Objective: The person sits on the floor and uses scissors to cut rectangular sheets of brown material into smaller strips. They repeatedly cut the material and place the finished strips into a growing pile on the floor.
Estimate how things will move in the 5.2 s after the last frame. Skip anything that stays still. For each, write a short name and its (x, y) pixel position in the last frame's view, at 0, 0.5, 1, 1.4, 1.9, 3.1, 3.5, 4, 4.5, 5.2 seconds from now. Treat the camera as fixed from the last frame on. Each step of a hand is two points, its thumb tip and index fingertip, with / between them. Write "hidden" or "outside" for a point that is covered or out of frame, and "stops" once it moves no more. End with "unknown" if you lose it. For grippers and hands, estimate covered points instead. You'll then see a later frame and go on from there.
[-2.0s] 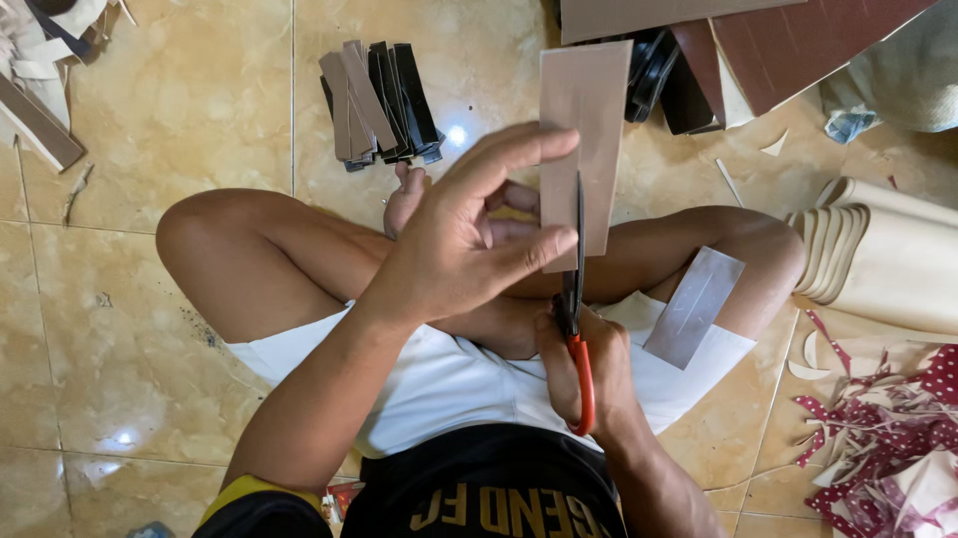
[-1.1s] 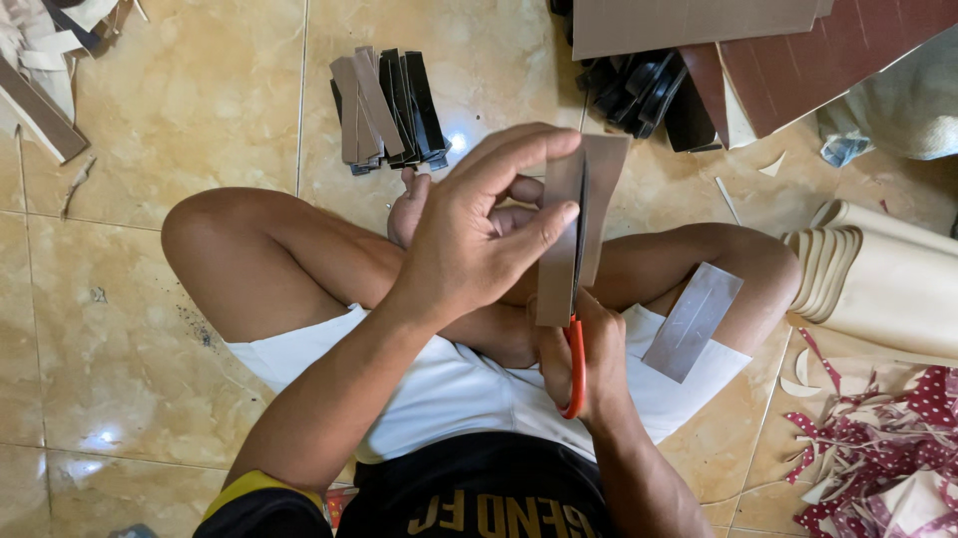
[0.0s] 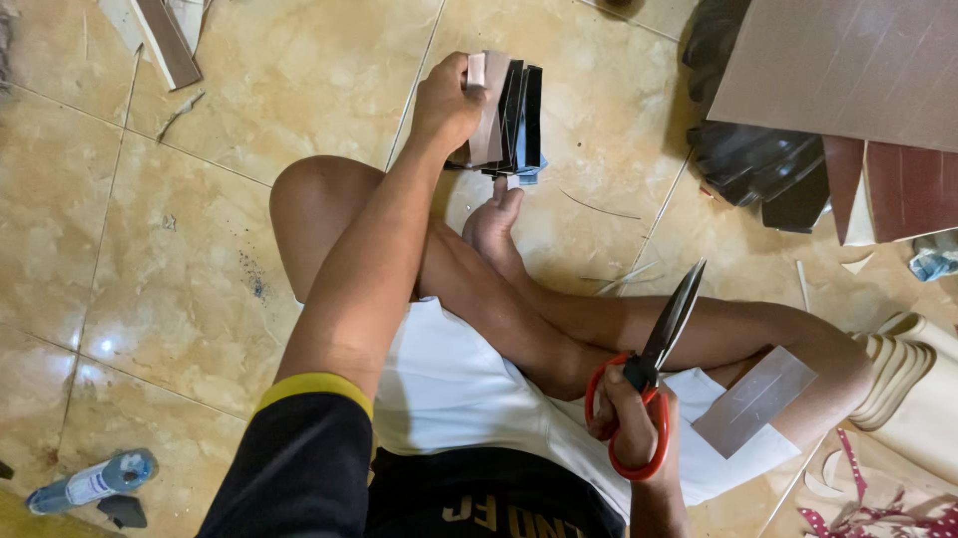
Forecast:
red-handled scissors: (644, 374) (798, 427) (779, 412) (653, 375) (665, 371) (669, 352) (674, 337) (644, 380) (643, 410) (662, 433)
narrow brown leather piece: (753, 400) (753, 400) (733, 321) (728, 180) (755, 206) (725, 274) (698, 295) (616, 302) (484, 108) hidden
left hand: (481, 95)/(473, 77) (662, 376)/(686, 337) (696, 370)/(734, 328) (692, 279)/(730, 185) (698, 305)/(753, 212) (702, 298)/(743, 211) (705, 289)/(741, 207) (648, 288)/(660, 266) (498, 84)/(484, 71) (767, 66)/(765, 3)
right hand: (616, 371)/(610, 411) (750, 419)/(782, 454) (740, 403)/(726, 384) (618, 374)/(618, 345) (628, 360)/(639, 334) (632, 357)/(624, 356) (636, 349)/(626, 344) (609, 391)/(594, 403) (620, 415)/(607, 427) (635, 428)/(616, 452)

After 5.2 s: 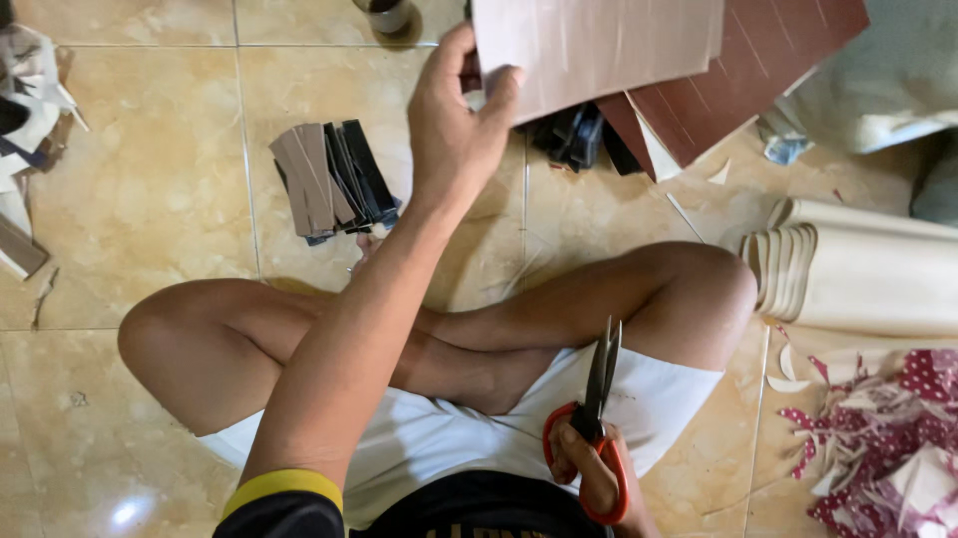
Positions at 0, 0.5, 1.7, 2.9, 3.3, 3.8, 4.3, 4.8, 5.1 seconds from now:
red-handled scissors: (590, 418) (589, 433) (662, 503) (615, 470) (626, 433) (622, 428) (620, 442) (617, 427) (611, 430)
scored brown leather sheet: (591, 48) (601, 70) (731, 324) (694, 342) (702, 346) (696, 361) stops
narrow brown leather piece: hidden hidden hidden hidden hidden hidden (580, 368) (540, 398) (533, 405)
left hand: (516, 73)/(487, 23) (496, 75)/(449, 25) (639, 346)/(633, 274) (630, 371)/(628, 326) (641, 378)/(641, 332) (639, 372)/(637, 330) (600, 347)/(598, 325) (585, 377)/(578, 370) (577, 382)/(569, 377)
right hand: (563, 425)/(558, 454) (569, 436)/(555, 450) (637, 501)/(631, 513) (598, 470)/(595, 492) (606, 437)/(603, 454) (602, 438)/(601, 451) (601, 456)/(592, 455) (604, 448)/(619, 432) (597, 442)/(617, 452)

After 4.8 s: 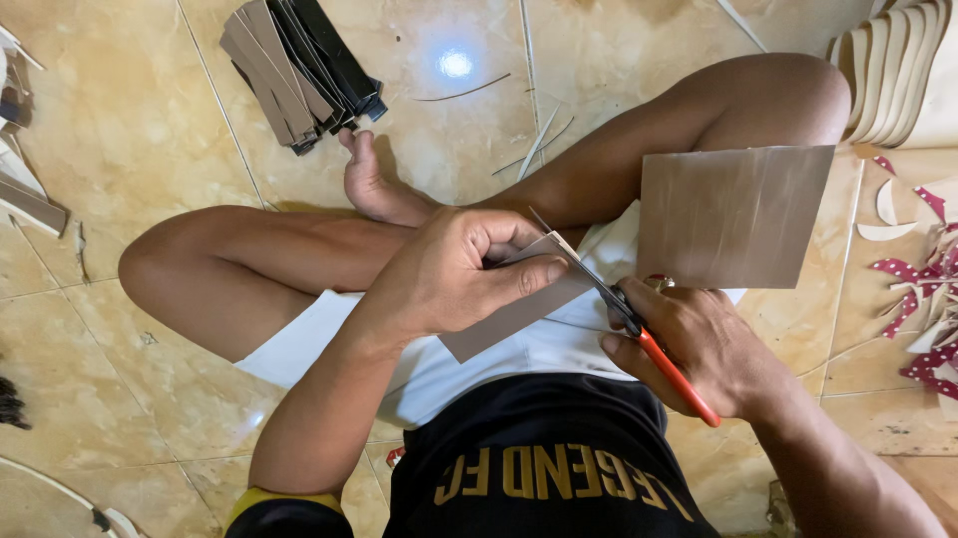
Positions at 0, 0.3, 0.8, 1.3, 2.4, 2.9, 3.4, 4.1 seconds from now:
red-handled scissors: (629, 320) (626, 322) (614, 312) (605, 295) (583, 302) (591, 266) (603, 256) (642, 299)
narrow brown leather piece: (512, 302) (506, 310) (416, 114) (485, 134) (460, 150) (504, 187) (526, 217) (492, 279)
left hand: (562, 272)/(563, 262) (555, 279)/(555, 272) (460, 182)/(413, 117) (503, 235)/(487, 155) (521, 211)/(473, 117) (546, 224)/(510, 141) (559, 225)/(537, 139) (521, 306)/(550, 257)
right hand: (611, 344)/(632, 325) (608, 337)/(634, 345) (595, 329)/(593, 323) (570, 318)/(572, 303) (553, 308)/(559, 310) (547, 280)/(559, 259) (566, 287)/(577, 291) (613, 328)/(624, 288)

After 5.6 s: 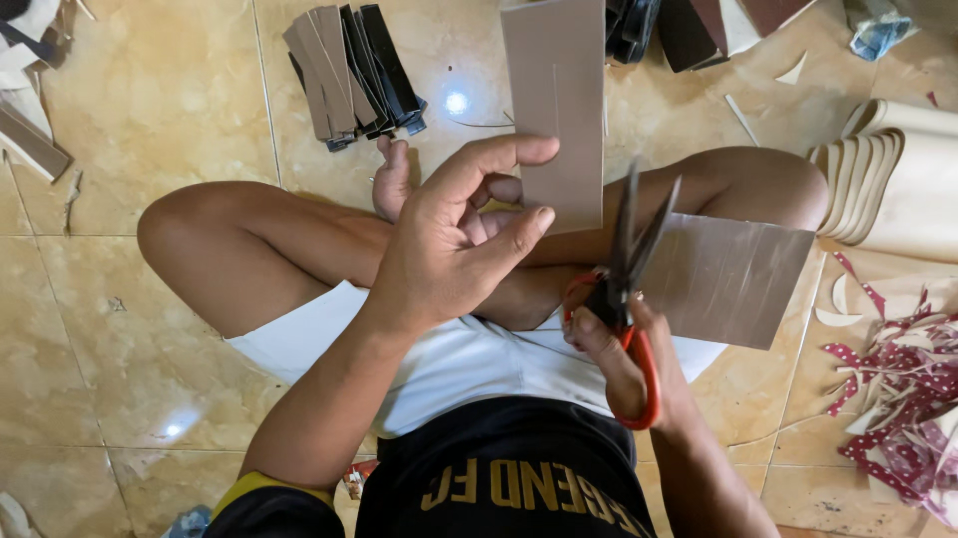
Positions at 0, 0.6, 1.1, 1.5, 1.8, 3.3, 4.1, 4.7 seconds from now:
red-handled scissors: (615, 303) (583, 300) (579, 295) (595, 265) (583, 272) (619, 242) (609, 279) (713, 312)
scored brown leather sheet: (724, 279) (724, 279) (724, 279) (724, 279) (724, 279) (724, 279) (724, 279) (689, 267)
narrow brown leather piece: (557, 114) (585, 119) (570, 131) (596, 172) (573, 191) (491, 236) (326, 84) (329, 85)
left hand: (544, 218)/(542, 146) (562, 229)/(565, 145) (563, 190)/(548, 103) (586, 218)/(579, 129) (567, 187)/(561, 107) (515, 239)/(525, 189) (320, 67)/(298, 41) (316, 70)/(282, 27)
right hand: (582, 308)/(574, 308) (545, 308)/(560, 278) (546, 302)/(556, 310) (557, 282)/(562, 273) (554, 284)/(554, 294) (531, 279)/(540, 246) (558, 288)/(553, 278) (669, 305)/(693, 286)

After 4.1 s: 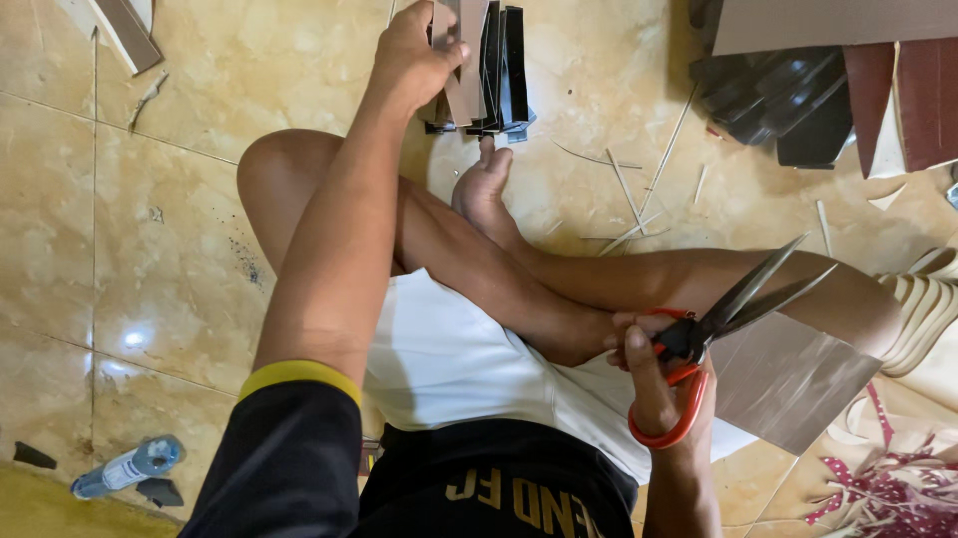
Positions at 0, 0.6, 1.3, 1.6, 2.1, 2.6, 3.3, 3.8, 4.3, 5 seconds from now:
red-handled scissors: (692, 341) (783, 404) (782, 505) (696, 480) (690, 464) (681, 444) (693, 418) (691, 424) (680, 394) (664, 378)
scored brown leather sheet: (787, 380) (775, 355) (799, 334) (804, 354) (788, 368) (768, 369) (771, 374) (784, 382) stops
narrow brown leather piece: hidden hidden hidden hidden hidden hidden hidden (722, 321) (805, 231) (753, 228)
left hand: (463, 45)/(451, 14) (458, 47)/outside (732, 358)/(745, 321) (737, 385)/(755, 331) (726, 401)/(747, 348) (740, 377)/(756, 327) (746, 387)/(760, 334) (694, 377)/(711, 335) (743, 315)/(799, 246) (721, 278)/(743, 186)
right hand: (638, 333)/(631, 321) (740, 384)/(767, 372) (766, 484)/(736, 486) (677, 480)/(665, 469) (671, 460)/(662, 475) (662, 443)/(653, 464) (671, 425)/(660, 429) (670, 422)/(651, 450) (648, 386)/(658, 362) (640, 373)/(635, 378)

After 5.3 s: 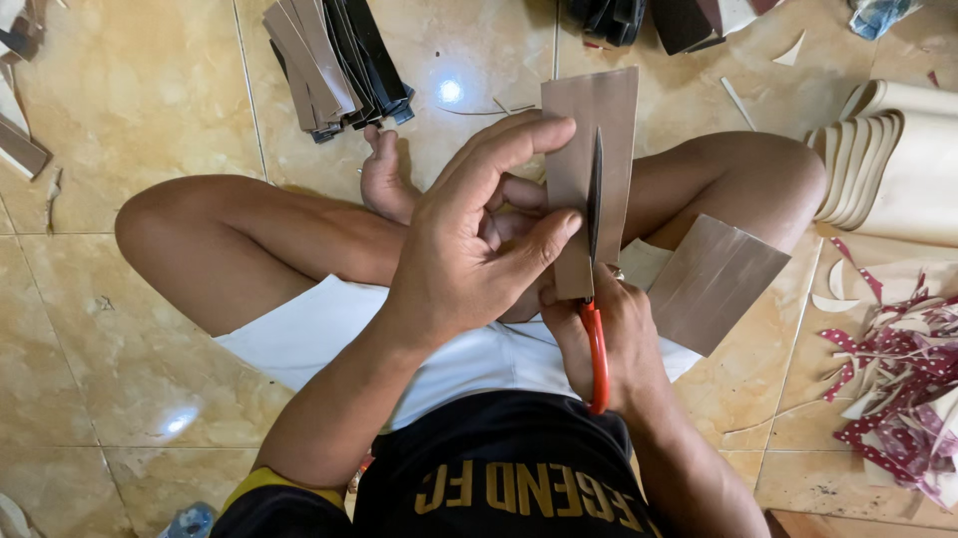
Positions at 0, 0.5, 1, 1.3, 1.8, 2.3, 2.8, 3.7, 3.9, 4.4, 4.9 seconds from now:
red-handled scissors: (590, 287) (583, 285) (570, 282) (597, 318) (635, 323) (786, 331) (628, 322) (606, 306) (602, 306) (669, 335) (675, 361)
scored brown leather sheet: (717, 284) (717, 284) (717, 284) (717, 284) (717, 284) (716, 301) (577, 86) (618, 124) (605, 135) (715, 250) (697, 315)
narrow brown leather piece: (588, 179) (570, 196) (539, 235) (398, 117) (306, 63) hidden hidden hidden hidden hidden hidden
left hand: (574, 220)/(556, 133) (568, 201)/(553, 119) (563, 231)/(576, 179) (405, 103)/(401, 73) (309, 31)/outside (631, 326)/(646, 297) (561, 203)/(562, 119) (592, 248)/(590, 135) (596, 218)/(584, 100) (694, 288)/(710, 198) (684, 330)/(702, 274)
right hand: (549, 299)/(562, 291) (550, 298)/(555, 306) (539, 296)/(547, 312) (571, 337)/(569, 353) (610, 330)/(605, 350) (733, 335)/(749, 323) (601, 330)/(598, 307) (567, 311)/(574, 312) (565, 311)/(573, 323) (626, 339)/(630, 350) (648, 363)/(641, 381)

